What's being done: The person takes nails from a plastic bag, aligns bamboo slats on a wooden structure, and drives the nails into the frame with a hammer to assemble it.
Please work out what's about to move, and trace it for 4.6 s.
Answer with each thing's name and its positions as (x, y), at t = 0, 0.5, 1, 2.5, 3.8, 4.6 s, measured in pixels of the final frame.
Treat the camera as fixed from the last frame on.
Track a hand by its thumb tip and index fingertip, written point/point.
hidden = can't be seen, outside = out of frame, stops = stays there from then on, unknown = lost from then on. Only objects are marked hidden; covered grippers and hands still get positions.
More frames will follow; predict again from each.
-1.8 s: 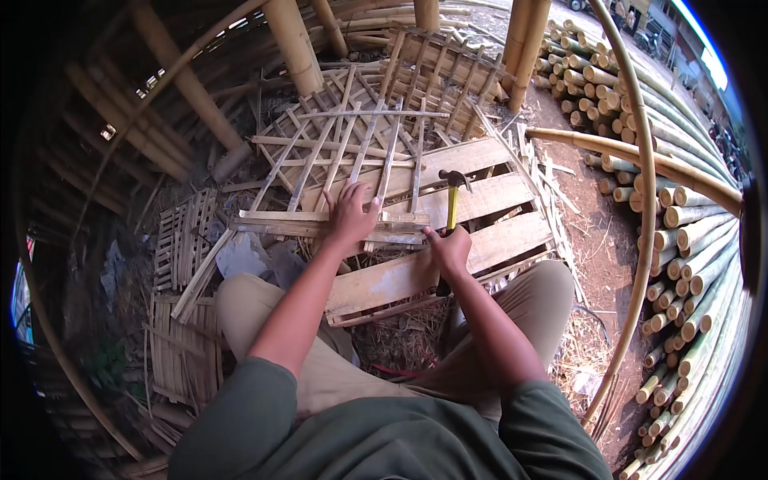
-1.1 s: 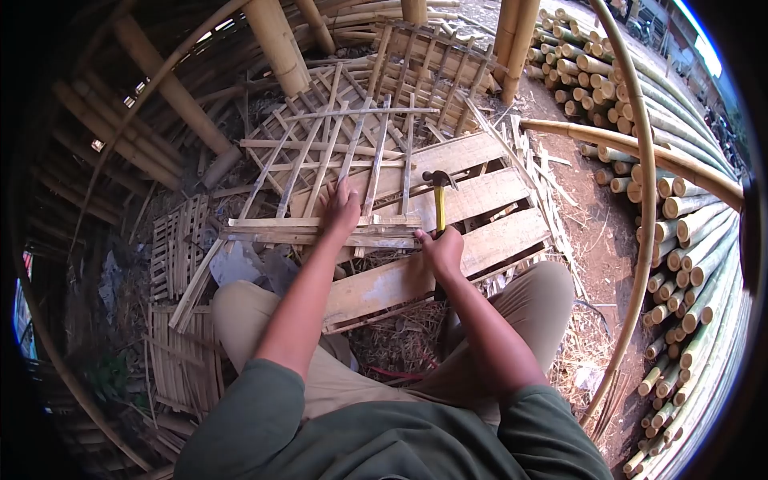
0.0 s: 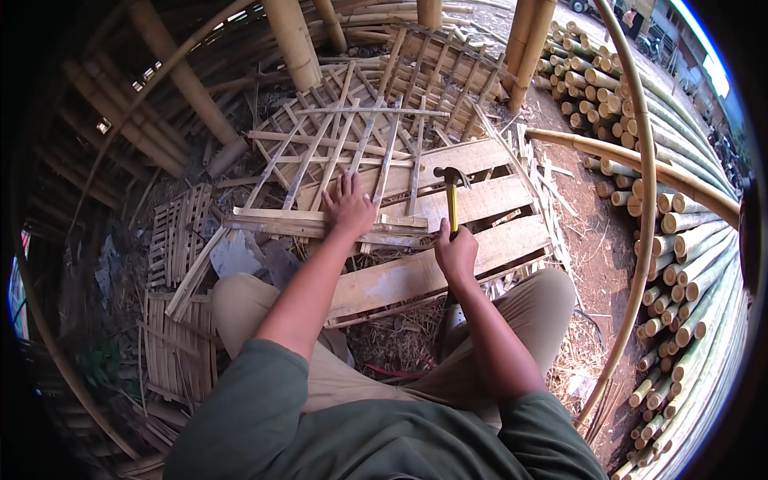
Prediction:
yellow-handled claw hammer: (452, 206) (440, 238) (427, 196) (426, 197) (448, 245) (464, 228)
right hand: (444, 220)/(449, 238) (448, 261)/(459, 277) (410, 219)/(427, 226) (422, 217)/(430, 227) (438, 272)/(443, 281) (450, 260)/(452, 269)

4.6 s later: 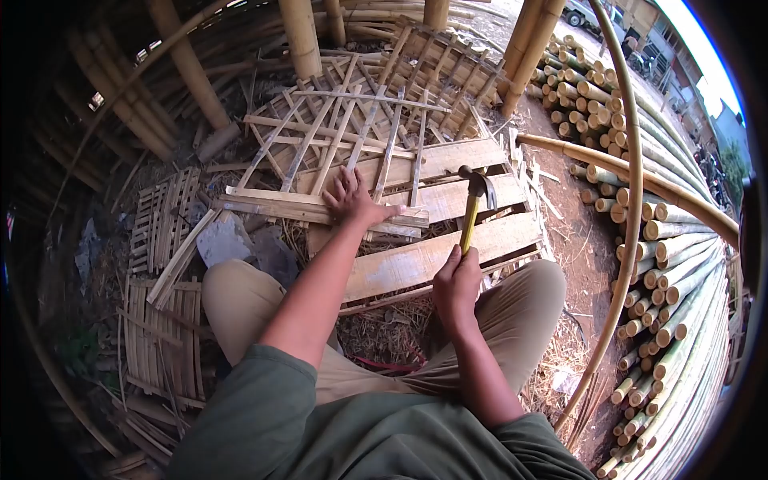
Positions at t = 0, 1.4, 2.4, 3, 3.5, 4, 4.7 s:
yellow-handled claw hammer: (470, 217) (436, 245) (440, 199) (437, 190) (442, 192) (442, 196) (444, 197)
right hand: (457, 247)/(457, 256) (431, 271)/(436, 279) (423, 220)/(439, 238) (415, 208)/(428, 225) (418, 208)/(423, 224) (417, 212)/(427, 226) (428, 209)/(431, 221)

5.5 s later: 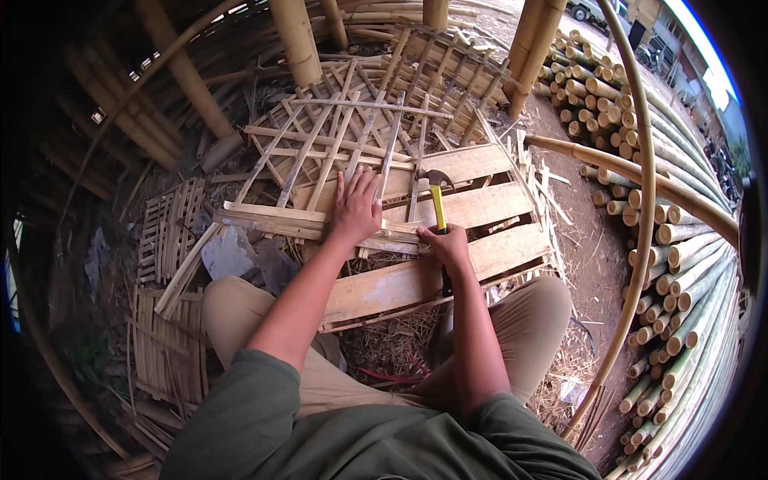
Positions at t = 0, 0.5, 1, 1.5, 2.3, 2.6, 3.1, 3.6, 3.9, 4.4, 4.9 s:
yellow-handled claw hammer: (438, 205) (438, 206) (437, 206) (437, 206) (434, 257) (436, 255) (432, 263) (430, 251) (437, 245) (430, 222) (426, 222)
left hand: (378, 202)/(376, 176) (367, 180)/(343, 162) (393, 186)/(356, 167) (396, 194)/(376, 172) (389, 195)/(375, 173) (389, 194)/(375, 172) (387, 195)/(374, 172) (388, 198)/(373, 173) (387, 196)/(373, 174) (389, 197)/(376, 176) (393, 195)/(382, 177)
right hand: (419, 230)/(428, 238) (418, 231)/(440, 238) (417, 231)/(440, 236) (417, 231)/(439, 237) (436, 287)/(438, 298) (436, 284)/(438, 295) (428, 291)/(433, 301) (431, 280)/(437, 291) (433, 276)/(439, 283) (421, 248)/(420, 230) (422, 247)/(426, 224)

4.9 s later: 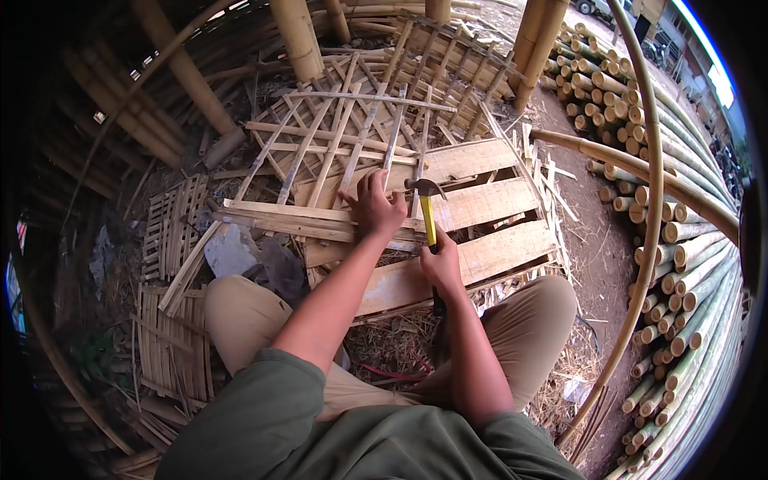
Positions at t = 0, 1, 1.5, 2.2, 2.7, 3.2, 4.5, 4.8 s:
yellow-handled claw hammer: (428, 218) (444, 207) (441, 204) (449, 200) (453, 226) (435, 257) (430, 258) (460, 258)
right hand: (425, 245)/(429, 221) (421, 226)/(430, 235) (418, 222)/(426, 231) (421, 222)/(434, 228) (446, 251)/(442, 263) (432, 284)/(434, 297) (428, 286)/(433, 296) (440, 282)/(441, 292)

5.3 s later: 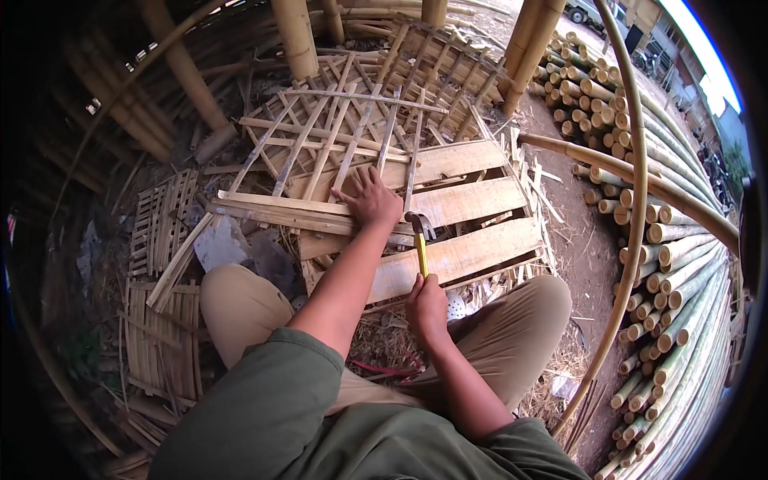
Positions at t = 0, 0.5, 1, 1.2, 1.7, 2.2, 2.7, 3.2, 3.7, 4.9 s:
yellow-handled claw hammer: (421, 250) (428, 246) (422, 248) (422, 248) (424, 247) (425, 243) (426, 252) (431, 239) (439, 234) (430, 210)
left hand: (386, 193)/(369, 169) (391, 198)/(371, 166) (392, 198)/(371, 165) (392, 197)/(371, 165) (389, 195)/(372, 167) (388, 197)/(371, 167) (384, 192)/(371, 168) (385, 192)/(373, 172) (392, 195)/(396, 191) (382, 216)/(378, 215)
right hand: (419, 276)/(424, 286) (425, 271)/(427, 282) (422, 276)/(427, 286) (422, 275)/(429, 285) (427, 272)/(434, 282) (429, 270)/(435, 281) (426, 277)/(434, 287) (427, 265)/(432, 276) (435, 256)/(434, 267) (419, 232)/(424, 241)

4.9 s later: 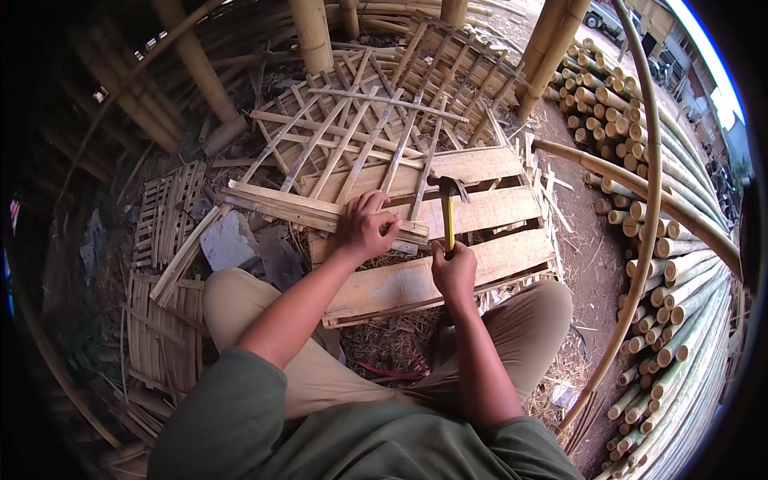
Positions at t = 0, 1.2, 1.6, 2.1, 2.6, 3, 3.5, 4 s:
yellow-handled claw hammer: (448, 218) (446, 211) (438, 206) (437, 204) (443, 211) (444, 212) (453, 204) (455, 218)
left hand: (398, 222)/(393, 221) (364, 190)/(357, 163) (364, 194)/(357, 164) (365, 195)/(358, 163) (389, 206)/(387, 182) (396, 256)/(405, 224) (409, 243)/(417, 215) (409, 243)/(413, 219)
right hand: (435, 241)/(440, 250) (424, 232)/(430, 239) (413, 227)/(430, 240) (416, 226)/(426, 239) (418, 235)/(429, 243) (417, 234)/(429, 240) (424, 222)/(436, 227) (455, 241)/(452, 253)

